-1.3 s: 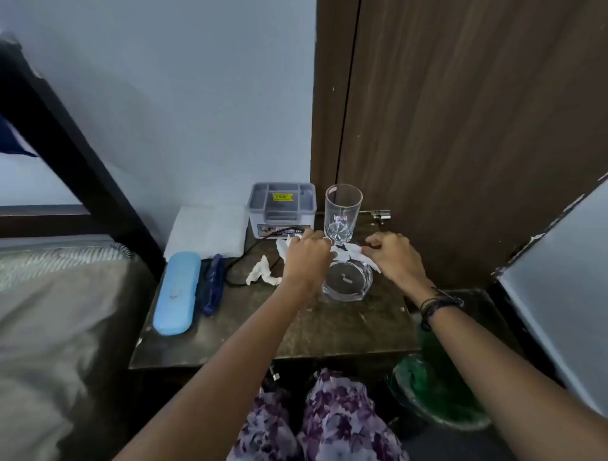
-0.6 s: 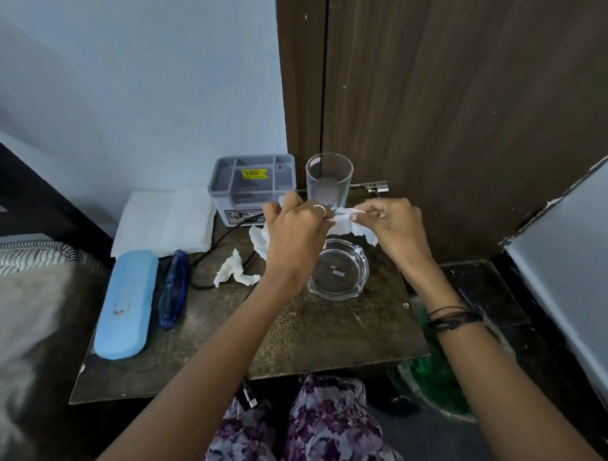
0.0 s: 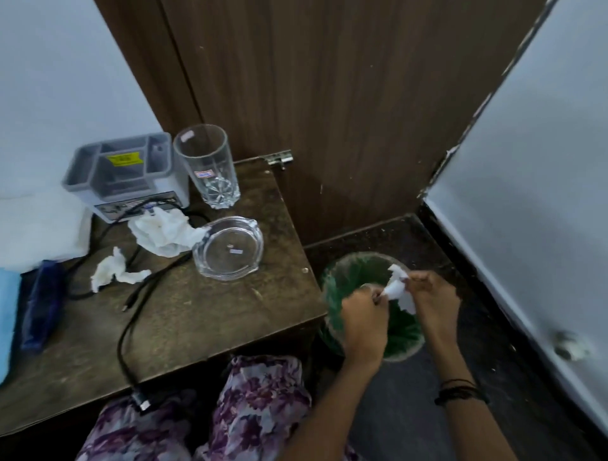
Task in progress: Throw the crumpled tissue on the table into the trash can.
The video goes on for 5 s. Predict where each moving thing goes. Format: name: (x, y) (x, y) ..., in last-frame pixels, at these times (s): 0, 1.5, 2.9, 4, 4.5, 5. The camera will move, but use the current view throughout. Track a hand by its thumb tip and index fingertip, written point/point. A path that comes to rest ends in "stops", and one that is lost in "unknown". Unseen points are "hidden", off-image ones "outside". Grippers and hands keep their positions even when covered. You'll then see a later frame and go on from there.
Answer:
crumpled white tissue: (398, 287) hidden (361, 330) hidden hidden hidden
small twisted white tissue: (114, 270) hidden (322, 260) hidden hidden hidden
crumpled white tissue: (160, 231) (178, 227) (360, 239) hidden hidden hidden
crumpled white tissue: hidden hidden (158, 234) (158, 234) (148, 228) (144, 207)
left hand: (380, 292)/(385, 298) (119, 266)/(124, 247) (339, 265)/(330, 246) (329, 272)/(337, 249) (137, 253)/(143, 243) (138, 233)/(142, 212)
right hand: (404, 277)/(399, 277) (166, 235)/(162, 217) (361, 250)/(354, 247) (333, 246)/(328, 247) (158, 229)/(170, 222) (141, 223)/(154, 227)

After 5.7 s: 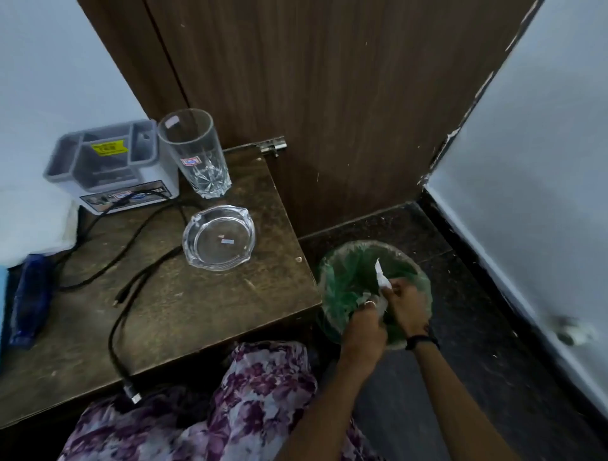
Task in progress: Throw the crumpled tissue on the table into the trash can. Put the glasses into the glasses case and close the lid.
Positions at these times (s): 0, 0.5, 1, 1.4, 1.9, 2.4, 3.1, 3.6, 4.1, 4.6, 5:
crumpled white tissue: (383, 278) (373, 290) hidden hidden hidden hidden hidden hidden hidden hidden hidden
light blue glasses case: (3, 299) (3, 299) (3, 299) (3, 299) outside (3, 322) (182, 309) (183, 305) (187, 297) stops
dark blue sunglasses: (30, 299) (30, 299) (30, 299) (30, 299) (30, 299) (30, 299) (30, 299) (30, 299) (30, 299) (21, 305) outside
left hand: (375, 322)/(378, 312) (371, 307)/(373, 278) (202, 306)/(199, 263) (16, 342)/outside outside outside (153, 355)/(96, 302) (149, 354)/(81, 299) (147, 359)/(73, 296) (154, 352)/(104, 301) (151, 355)/(80, 293)
right hand: (381, 284)/(382, 296) (378, 289)/(371, 285) (205, 266)/(194, 258) (52, 324)/(44, 305) outside outside (179, 348)/(152, 301) (166, 337)/(143, 293) (112, 276)/(130, 268) (4, 299)/(27, 297) outside

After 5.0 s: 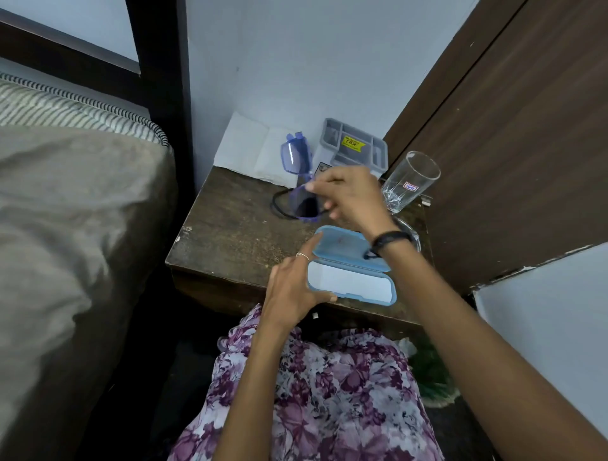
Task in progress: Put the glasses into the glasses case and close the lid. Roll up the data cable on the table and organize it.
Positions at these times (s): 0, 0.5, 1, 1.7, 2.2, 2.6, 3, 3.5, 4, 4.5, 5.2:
light blue glasses case: (351, 271) (350, 270) (352, 270) (346, 271) (344, 276) (311, 229) (239, 211) (229, 210) stops
dark blue sunglasses: (300, 178) (351, 279) (351, 282) hidden hidden hidden hidden hidden hidden hidden hidden
black data cable: (277, 202) (277, 202) (277, 202) (277, 202) (277, 202) (277, 202) (277, 202) (277, 202) (336, 221) (346, 221) (379, 260)
left hand: (337, 294)/(319, 227) (336, 298)/(313, 244) (342, 293)/(305, 222) (346, 280)/(297, 222) (337, 292)/(336, 252) (299, 256)/(290, 226) (251, 241)/(229, 220) (239, 234)/(209, 216) (309, 272)/(302, 272) (332, 229)/(346, 233) (346, 236)/(375, 243)
right hand: (307, 187)/(308, 188) (371, 263)/(361, 265) (372, 241)/(373, 217) (359, 304)/(362, 256) (363, 294)/(361, 260) (334, 230)/(354, 214) (246, 205)/(259, 198) (260, 211)/(256, 211) (351, 249)/(340, 243) (332, 239)/(321, 214) (388, 221)/(386, 220)

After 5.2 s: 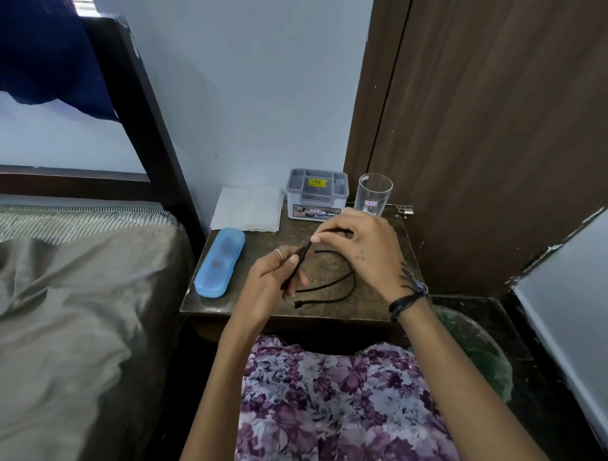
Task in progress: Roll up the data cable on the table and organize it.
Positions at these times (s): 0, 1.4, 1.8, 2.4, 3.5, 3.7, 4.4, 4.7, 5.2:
black data cable: (323, 266) (299, 249) (309, 277) (289, 263) (283, 274) (302, 288) (309, 297) (312, 300) (312, 305)
left hand: (294, 254)/(314, 254) (303, 226)/(323, 214) (309, 261)/(336, 281) (302, 261)/(309, 266) (295, 267)/(310, 270) (326, 294)/(327, 299) (288, 271)/(295, 293) (296, 269)/(299, 295) (292, 276)/(295, 299)
right hand: (310, 234)/(313, 234) (306, 279)/(313, 301) (330, 239)/(329, 242) (314, 282)/(312, 279) (315, 282)/(316, 278) (326, 258)/(324, 252) (313, 271)/(305, 270) (314, 263)/(309, 261) (309, 278)/(304, 278)

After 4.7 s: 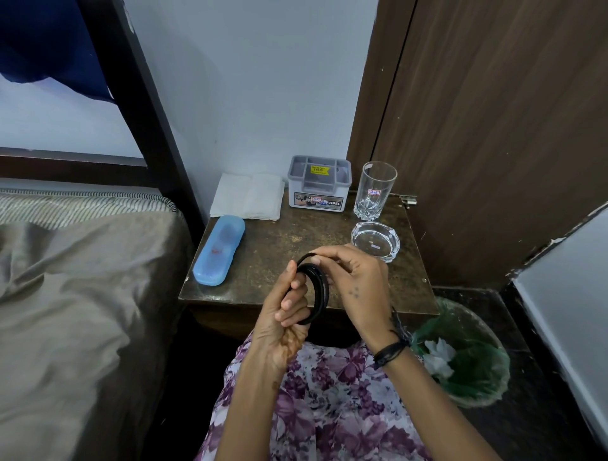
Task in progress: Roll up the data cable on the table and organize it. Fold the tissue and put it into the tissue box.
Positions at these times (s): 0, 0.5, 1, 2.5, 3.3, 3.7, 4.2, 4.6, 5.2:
black data cable: (313, 290) (312, 295) (309, 291) (298, 293) (290, 264) (277, 247) (269, 238) stops
left hand: (298, 259)/(300, 286) (293, 266)/(296, 289) (305, 272)/(303, 299) (294, 275)/(299, 281) (285, 270)/(278, 262) (270, 251)/(264, 243) (252, 214)/(254, 209) (237, 206)/(214, 204) (234, 189)/(228, 187)
right hand: (316, 253)/(311, 250) (310, 268)/(305, 268) (317, 271)/(321, 268) (327, 295)/(324, 288) (310, 266)/(304, 262) (294, 250)/(294, 252) (279, 212)/(283, 214) (255, 187)/(274, 200) (257, 202)/(271, 188)

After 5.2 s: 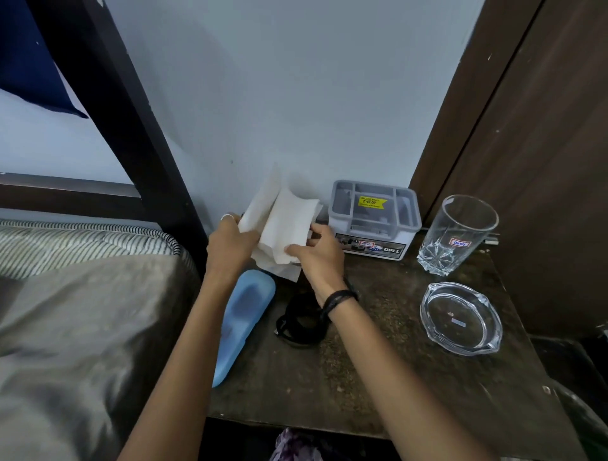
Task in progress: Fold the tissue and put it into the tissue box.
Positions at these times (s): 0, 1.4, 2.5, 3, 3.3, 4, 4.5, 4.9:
stack of flat white tissues: (280, 228) (364, 336) (362, 344) stops
folded white tissue: hidden hidden (412, 332) (414, 312) (411, 207) (384, 171) (378, 175) (379, 183)
left hand: (253, 231)/(246, 226) (390, 365)/(373, 346) (389, 353)/(413, 341) (389, 347)/(401, 358) (380, 250)/(385, 235) (351, 205)/(352, 201) (358, 209)/(357, 196) (351, 204)/(348, 204)
right hand: (286, 249)/(305, 228) (419, 350)/(403, 335) (407, 356)/(415, 319) (422, 346)/(420, 335) (423, 255)/(417, 237) (398, 202)/(394, 201) (390, 207)/(387, 189) (396, 203)/(398, 182)

